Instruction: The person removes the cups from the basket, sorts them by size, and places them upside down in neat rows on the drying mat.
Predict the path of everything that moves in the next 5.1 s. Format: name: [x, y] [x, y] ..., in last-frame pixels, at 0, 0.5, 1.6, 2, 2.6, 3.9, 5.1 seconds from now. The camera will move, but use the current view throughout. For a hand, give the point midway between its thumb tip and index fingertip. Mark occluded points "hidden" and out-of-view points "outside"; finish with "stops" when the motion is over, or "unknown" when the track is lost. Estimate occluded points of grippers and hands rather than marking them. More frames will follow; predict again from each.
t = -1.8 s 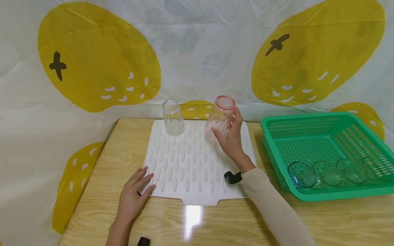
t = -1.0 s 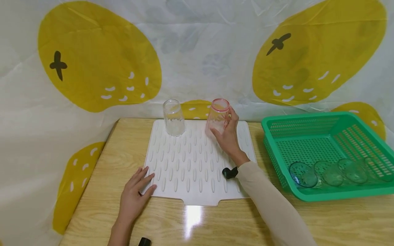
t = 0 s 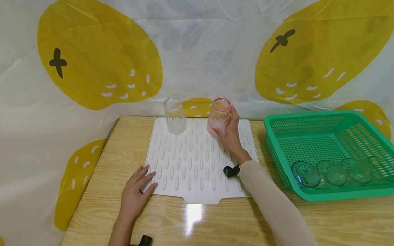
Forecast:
right hand: [226, 118] [226, 118] [227, 117] [236, 113] [257, 114] [301, 162] [302, 170]

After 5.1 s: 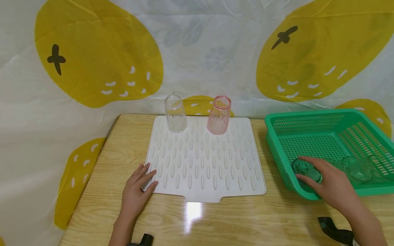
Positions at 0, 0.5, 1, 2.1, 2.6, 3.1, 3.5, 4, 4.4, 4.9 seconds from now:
small blue glass cup: [306, 172] [305, 170] [305, 169] [312, 155] [302, 149] [274, 148] [259, 150] [246, 152] [233, 157] [220, 172]
right hand: [303, 169] [301, 171] [301, 172] [312, 158] [304, 154] [281, 156] [270, 160] [259, 166] [247, 172] [235, 186]

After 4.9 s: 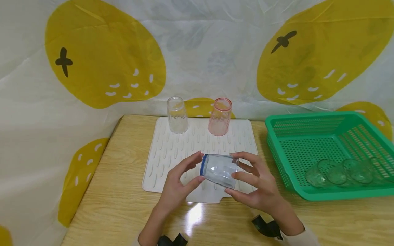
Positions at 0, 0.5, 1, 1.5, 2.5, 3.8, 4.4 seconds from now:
small blue glass cup: [220, 170] [218, 175] [214, 173] [211, 172] [209, 173] [202, 147] [191, 140]
left hand: [206, 166] [210, 169] [208, 169] [209, 169] [210, 170] [160, 173] [158, 178]
right hand: [234, 184] [233, 188] [227, 178] [218, 176] [213, 180] [210, 153] [199, 145]

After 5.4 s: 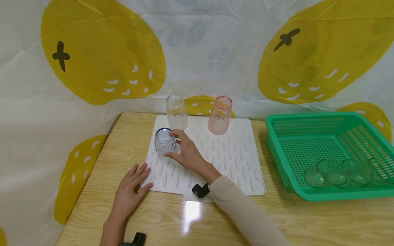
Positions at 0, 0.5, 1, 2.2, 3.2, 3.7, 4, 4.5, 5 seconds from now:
small blue glass cup: [165, 141] [159, 145] stops
right hand: [170, 145] [163, 148] [163, 148] [163, 148] [168, 144] [177, 144] [184, 145] [201, 150] [225, 155]

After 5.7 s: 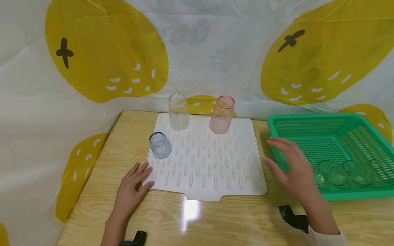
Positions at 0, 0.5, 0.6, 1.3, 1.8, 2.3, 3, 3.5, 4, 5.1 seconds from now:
small green glass cup: [323, 172] [323, 172] [323, 172] [323, 172] [323, 172] [320, 173] [316, 173] [322, 159] [322, 150] [258, 153]
right hand: [271, 151] [289, 154] [293, 154] [315, 159] [320, 164] [323, 168] [326, 168] [340, 154] [340, 148] [271, 155]

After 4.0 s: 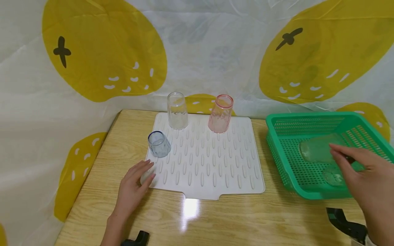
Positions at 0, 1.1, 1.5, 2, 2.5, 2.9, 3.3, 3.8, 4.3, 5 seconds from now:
small green glass cup: [320, 149] [255, 153] [238, 157] [222, 158] [213, 159] [212, 159] [212, 160] [211, 162] [211, 166] [211, 168]
left hand: [157, 171] [202, 174] [207, 171] [213, 164] [210, 162] [209, 163] [209, 163] [208, 163] [210, 165] [211, 167]
right hand: [338, 147] [269, 155] [252, 161] [238, 163] [229, 165] [228, 165] [229, 165] [223, 165] [213, 173] [211, 178]

